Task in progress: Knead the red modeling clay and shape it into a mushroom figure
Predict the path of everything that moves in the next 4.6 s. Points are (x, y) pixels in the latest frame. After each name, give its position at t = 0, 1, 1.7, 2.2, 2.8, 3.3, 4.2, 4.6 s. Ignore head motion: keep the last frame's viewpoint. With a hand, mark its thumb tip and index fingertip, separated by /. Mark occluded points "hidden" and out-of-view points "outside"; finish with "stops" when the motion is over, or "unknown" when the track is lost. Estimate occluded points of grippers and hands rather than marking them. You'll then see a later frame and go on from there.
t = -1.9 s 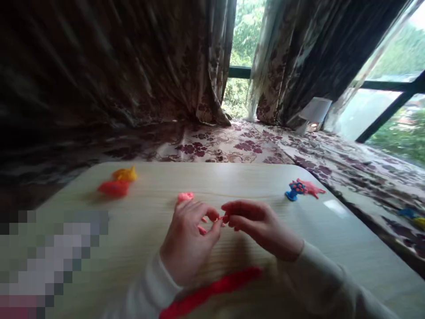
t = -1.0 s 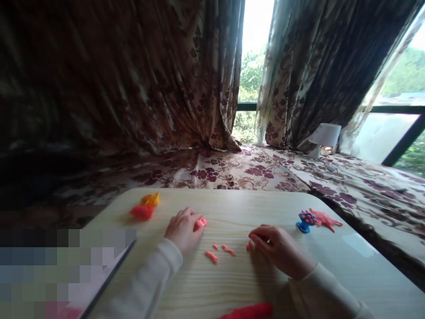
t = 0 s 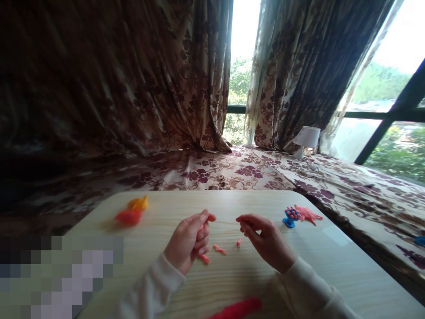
long red clay strip: (236, 310) (222, 318) (218, 249) (191, 261) (202, 268) (200, 268) (190, 286) (190, 286)
red clay lump: hidden hidden hidden (257, 221) (218, 243) (226, 254) hidden hidden
pink clay lump: (202, 230) (188, 231) (186, 236) stops
left hand: (211, 211)/(212, 222) (193, 232)/(196, 229) (223, 249)/(221, 271) (212, 260)/(216, 268) (212, 269)/(219, 264) (208, 270)/(214, 272) (184, 174)/(190, 173) (201, 202)/(211, 202)
right hand: (243, 224)/(236, 224) (246, 318)/(238, 307) (225, 255)/(215, 256) (244, 223)/(240, 225) (219, 248)/(215, 240) (224, 264)/(216, 267) (218, 191)/(216, 197) (205, 197)/(198, 197)

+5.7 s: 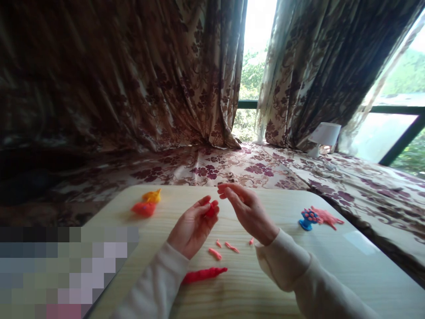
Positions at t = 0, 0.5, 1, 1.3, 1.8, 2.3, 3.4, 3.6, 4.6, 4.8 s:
long red clay strip: (203, 275) (203, 275) (203, 275) (195, 276) (204, 239) (234, 257) (234, 216) (221, 258) (219, 225) (228, 260)
red clay lump: (212, 209) (206, 211) (199, 212) (195, 213) hidden hidden (212, 222) (195, 212) hidden hidden
left hand: (210, 207)/(209, 197) (196, 192)/(193, 214) (188, 189)/(184, 214) (204, 198)/(205, 200) (225, 220)/(219, 237) (248, 262)/(246, 272) (225, 218)/(218, 213) (204, 198)/(204, 200) (218, 202)/(220, 202) (238, 235)/(236, 235)
right hand: (224, 188)/(217, 189) (229, 187)/(223, 188) (221, 203)/(212, 204) (214, 273)/(213, 276) (227, 223)/(217, 224) (239, 201)/(236, 203) (237, 228)/(234, 234) (235, 265)/(231, 260) (235, 204)/(230, 207) (238, 201)/(234, 205)

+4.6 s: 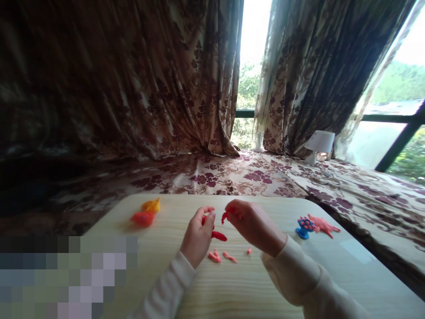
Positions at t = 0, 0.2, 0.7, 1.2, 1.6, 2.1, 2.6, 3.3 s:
long red clay strip: (216, 235) (225, 270) (212, 241) (201, 246) (211, 250) (206, 272) (216, 266) (216, 266)
red clay lump: hidden hidden hidden (202, 226) (210, 223) (196, 220) (211, 213) (234, 203)
left hand: (215, 211)/(217, 211) (234, 244)/(233, 244) (219, 213)/(218, 228) (202, 207)/(203, 212) (207, 213)/(211, 208) (198, 211)/(200, 208) (193, 201)/(193, 225) (205, 206)/(210, 209)
right hand: (232, 213)/(227, 216) (234, 210)/(231, 214) (224, 218)/(225, 221) (211, 245)/(208, 239) (206, 234)/(206, 232) (207, 277)/(212, 279) (215, 219)/(214, 224) (240, 194)/(225, 195)

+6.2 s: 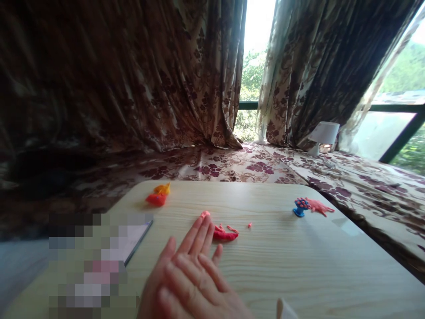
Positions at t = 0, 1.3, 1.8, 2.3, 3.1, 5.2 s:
left hand: (194, 242)/(213, 226) (192, 240)/(213, 221) (200, 241)/(224, 229) (200, 243)/(217, 224) (206, 247)/(226, 236) (230, 237)/(223, 226)
right hand: (175, 284)/(162, 254) (172, 256)/(160, 229) (184, 271)/(176, 236) (187, 286)/(169, 264) (197, 277)/(185, 246) (229, 250)/(223, 238)

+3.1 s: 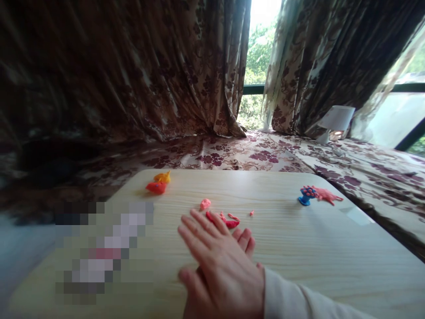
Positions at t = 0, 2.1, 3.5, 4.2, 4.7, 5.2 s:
red clay lump: hidden (224, 237) (230, 205) stops
left hand: (204, 238)/(225, 227) (229, 229)/(222, 216) (220, 211)/(227, 202) (222, 211)/(224, 201) (222, 212)/(226, 203) (223, 211)/(223, 198)
right hand: (194, 268)/(181, 237) (228, 242)/(222, 229) (236, 208)/(229, 198) (237, 209)/(229, 194) (234, 209)/(227, 201) (233, 210)/(231, 196)

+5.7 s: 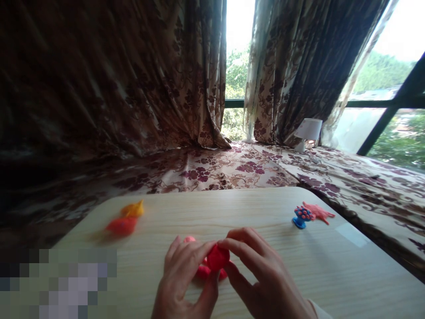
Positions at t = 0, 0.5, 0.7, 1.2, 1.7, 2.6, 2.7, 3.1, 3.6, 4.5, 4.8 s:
left hand: (211, 267)/(215, 246) (216, 268)/(220, 251) (215, 267)/(219, 249) (220, 268)/(221, 251) (211, 266)/(212, 245) (214, 267)/(212, 247) stops
right hand: (227, 261)/(213, 247) (228, 260)/(213, 250) (225, 262)/(213, 245) (227, 261)/(214, 250) (225, 265)/(213, 248) (228, 263)/(219, 251) (226, 265)/(216, 249) (227, 262)/(212, 257) (226, 260)/(217, 255) (227, 263)/(219, 259) (226, 259)/(214, 257)

